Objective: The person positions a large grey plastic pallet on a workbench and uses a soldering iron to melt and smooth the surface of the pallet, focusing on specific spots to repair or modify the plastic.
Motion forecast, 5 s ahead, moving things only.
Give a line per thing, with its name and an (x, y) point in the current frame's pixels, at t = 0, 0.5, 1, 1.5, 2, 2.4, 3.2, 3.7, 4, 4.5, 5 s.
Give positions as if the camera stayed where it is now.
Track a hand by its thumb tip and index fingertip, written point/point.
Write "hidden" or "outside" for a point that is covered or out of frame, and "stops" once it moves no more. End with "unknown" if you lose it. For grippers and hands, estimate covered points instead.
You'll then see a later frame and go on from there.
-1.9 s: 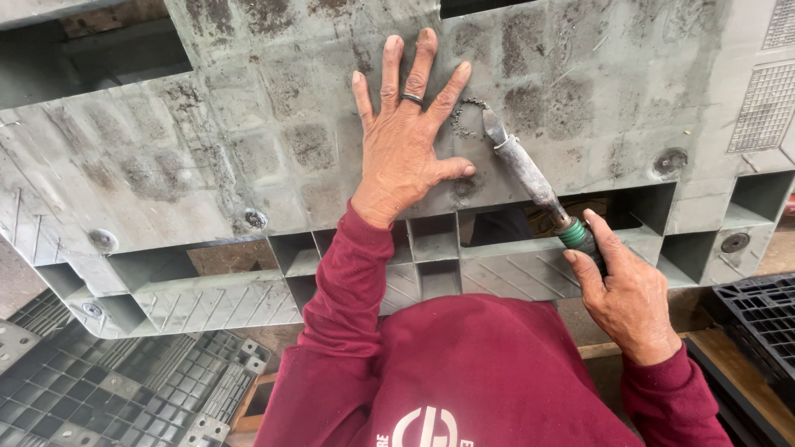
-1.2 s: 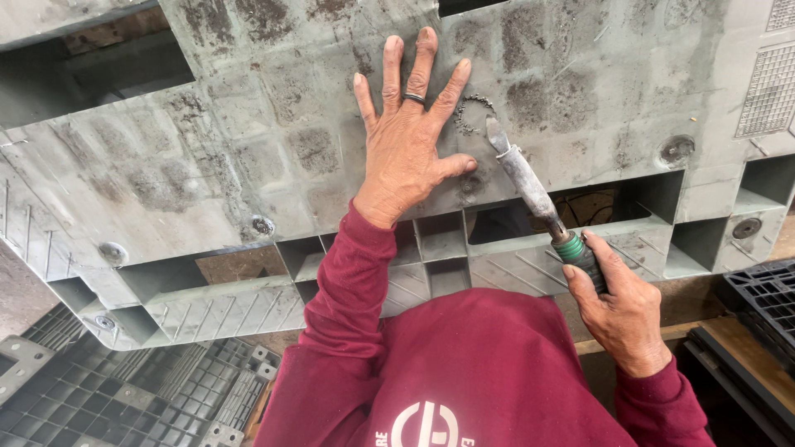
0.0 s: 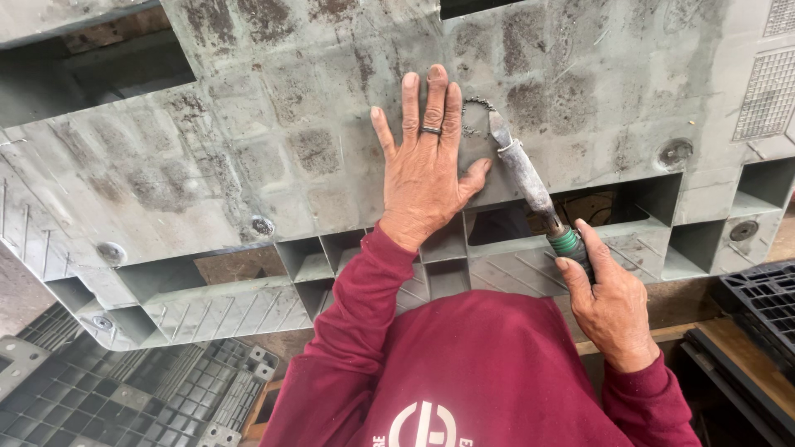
soldering iron with green and black handle: (550, 219) (550, 232) (555, 226) (553, 224) (554, 232) (547, 233) (559, 221) (575, 227) (568, 226) (565, 224) (590, 207)
left hand: (488, 165)/(451, 83) (481, 162)/(450, 83) (481, 160)/(451, 83) (473, 156)/(451, 85) (467, 153)/(454, 88) (466, 153)/(454, 87) (458, 143)/(453, 86) (456, 137)/(446, 80) (458, 135)/(448, 80) (455, 137)/(447, 82) (451, 133)/(445, 80)
right hand: (562, 260)/(580, 222) (565, 277)/(584, 245) (571, 274)/(586, 237) (565, 270)/(585, 232) (567, 281)/(575, 250) (561, 281)/(574, 251) (579, 265)/(589, 229) (603, 271)/(605, 238) (595, 271)/(597, 237) (590, 266)/(596, 232) (636, 247)/(625, 220)

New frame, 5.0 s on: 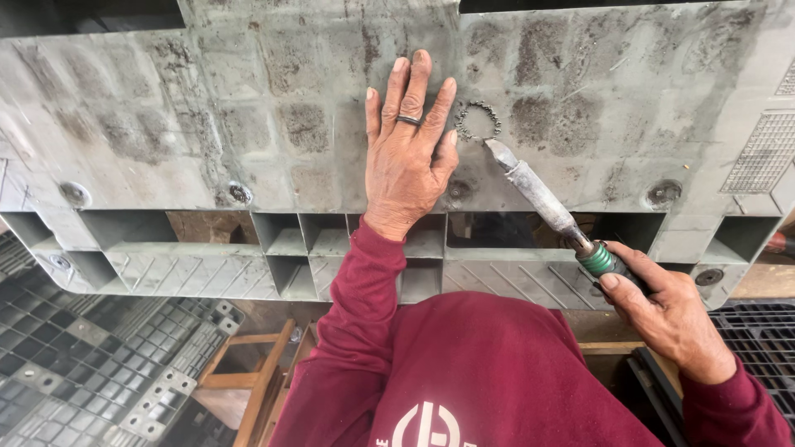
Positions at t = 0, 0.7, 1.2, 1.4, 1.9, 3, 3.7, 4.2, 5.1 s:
soldering iron with green and black handle: (573, 232) (602, 209) (605, 198) (600, 200) (611, 199) (604, 198) (599, 209) (576, 252) (519, 289)
left hand: (450, 134)/(454, 80) (449, 132)/(451, 81) (443, 168)/(437, 129) (444, 161)/(435, 122) (446, 163)/(433, 128) (447, 162)/(434, 128) (443, 166)/(426, 133) (444, 197)/(432, 146) (432, 169)/(423, 135)
right hand: (608, 281)/(604, 251) (653, 252)/(654, 218) (644, 240)/(650, 192) (642, 241)/(644, 202) (661, 239)/(645, 212) (649, 238)/(635, 208) (642, 257)/(648, 216) (593, 303)/(586, 270) (518, 341)/(535, 306)

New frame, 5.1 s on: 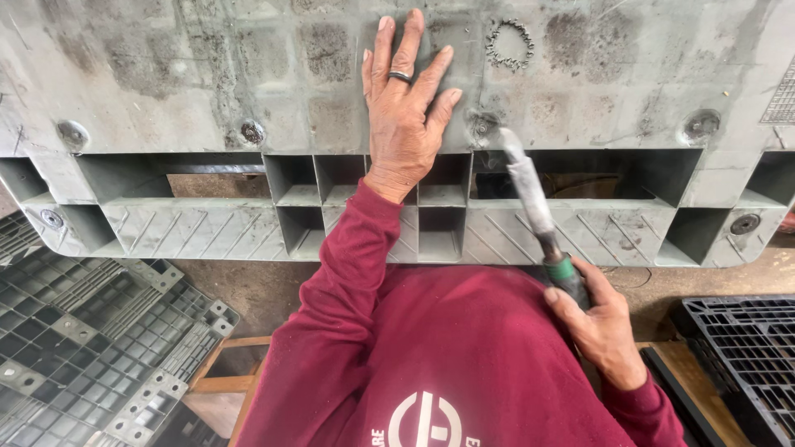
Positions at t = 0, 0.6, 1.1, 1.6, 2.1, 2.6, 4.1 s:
soldering iron with green and black handle: (547, 240) (534, 251) (538, 249) (537, 253) (535, 253) (541, 250) (556, 243)
left hand: (462, 94)/(455, 51) (474, 116)/(473, 65) (476, 114)/(474, 66) (470, 106)/(472, 67) (464, 102)/(465, 67) (460, 100)/(464, 68) (458, 94)/(463, 68)
right hand: (548, 294)/(565, 258) (543, 298)/(563, 262) (548, 290)/(562, 257) (548, 297)/(560, 268) (544, 299)/(560, 268) (553, 306)/(559, 277) (589, 290)/(590, 250)

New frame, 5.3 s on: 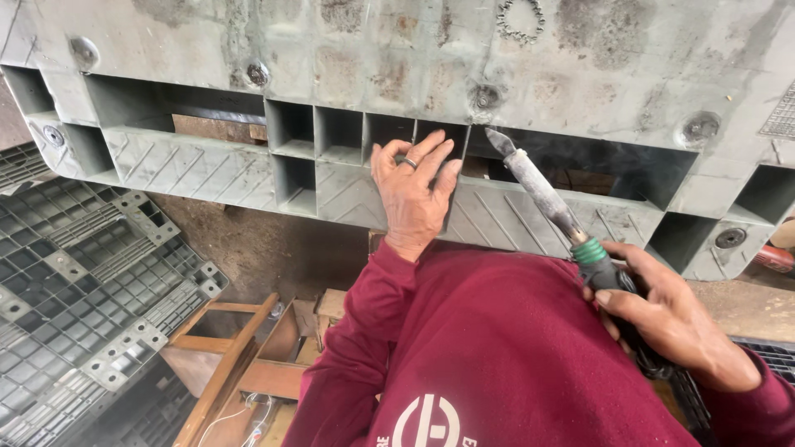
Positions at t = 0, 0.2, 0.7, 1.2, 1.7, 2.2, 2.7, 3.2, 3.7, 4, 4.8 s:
soldering iron with green and black handle: (571, 230) (561, 221) (555, 215) (551, 220) (549, 221) (548, 223) (555, 216) (545, 211) (551, 220) (524, 242) (533, 240)
left hand: (460, 164)/(451, 142) (472, 161)/(461, 147) (467, 157)/(460, 143) (462, 162)/(452, 143) (463, 161)/(455, 143) (462, 161)/(455, 145) (459, 166)/(452, 147) (455, 164)/(450, 145) (450, 164)/(443, 142) (400, 120)/(395, 98) (428, 29)/(431, 8)
right hand: (600, 296)/(588, 250) (599, 284)/(584, 241) (589, 277)/(574, 232) (580, 282)/(569, 237) (578, 286)/(570, 240) (578, 284)/(564, 241) (581, 290)/(587, 227) (581, 303)/(578, 238) (584, 316)/(606, 245) (541, 304)/(548, 259) (522, 312)/(552, 259)

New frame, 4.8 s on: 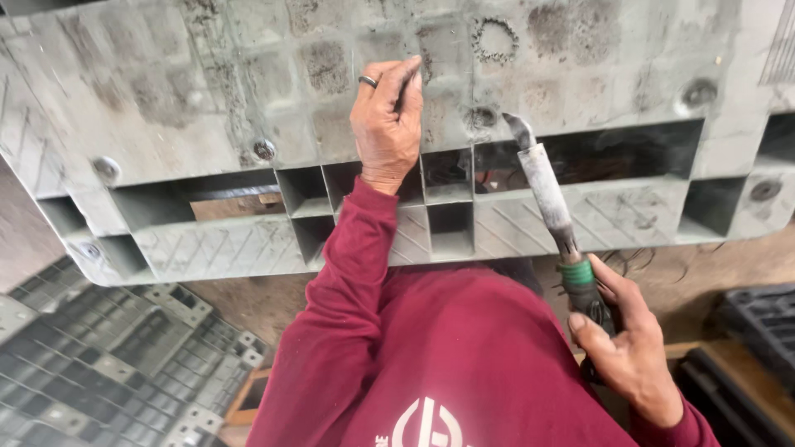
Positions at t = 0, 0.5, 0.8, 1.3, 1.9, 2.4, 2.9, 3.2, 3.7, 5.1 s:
soldering iron with green and black handle: (566, 243) (467, 289) (464, 271) (495, 264) (510, 256) (502, 289) (458, 264) (466, 259) (465, 261) (715, 161)
left hand: (416, 76)/(416, 58) (434, 98)/(442, 82) (447, 111)/(456, 95) (460, 131)/(468, 114) (456, 123)/(469, 109) (447, 113)/(462, 94) (451, 113)/(464, 96) (451, 111)/(464, 95) (450, 110)/(463, 95) (615, 123)/(619, 105)
right hand: (577, 319)/(592, 258) (445, 351)/(473, 312) (447, 334)/(482, 297) (500, 348)/(507, 310) (522, 336)/(526, 283) (470, 341)/(479, 316) (450, 313)/(446, 286) (460, 307)/(456, 280) (462, 309)/(459, 279) (702, 224)/(712, 177)

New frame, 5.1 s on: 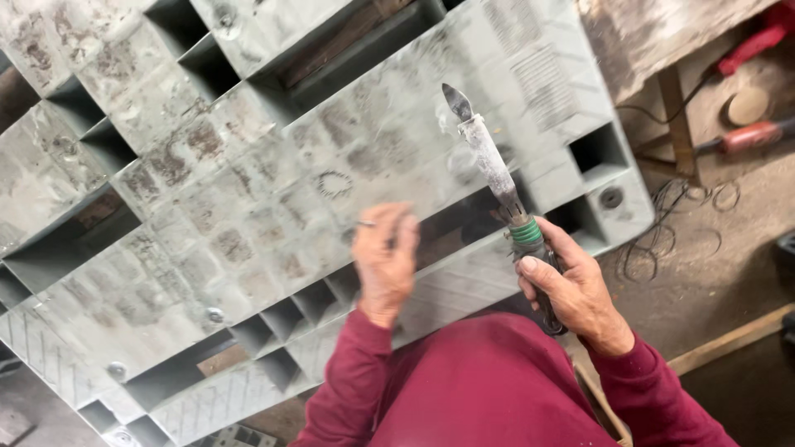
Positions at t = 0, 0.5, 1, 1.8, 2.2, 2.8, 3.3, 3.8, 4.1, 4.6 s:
soldering iron with green and black handle: (514, 210) (747, 102) outside outside outside outside outside (458, 139) (417, 223) (405, 219)
clear plastic tub with wet rag: hidden hidden hidden outside outside outside outside (288, 81) (232, 170) (196, 210)
left hand: (411, 221)/(407, 208) (715, 186)/(715, 173) outside outside outside outside outside (317, 176)/(311, 181) (251, 247)/(247, 251) (201, 283)/(141, 297)
right hand: (525, 264)/(524, 219) (762, 175)/(759, 112) outside outside outside outside outside (493, 185)/(470, 161) (449, 266)/(429, 239) (432, 260)/(420, 237)

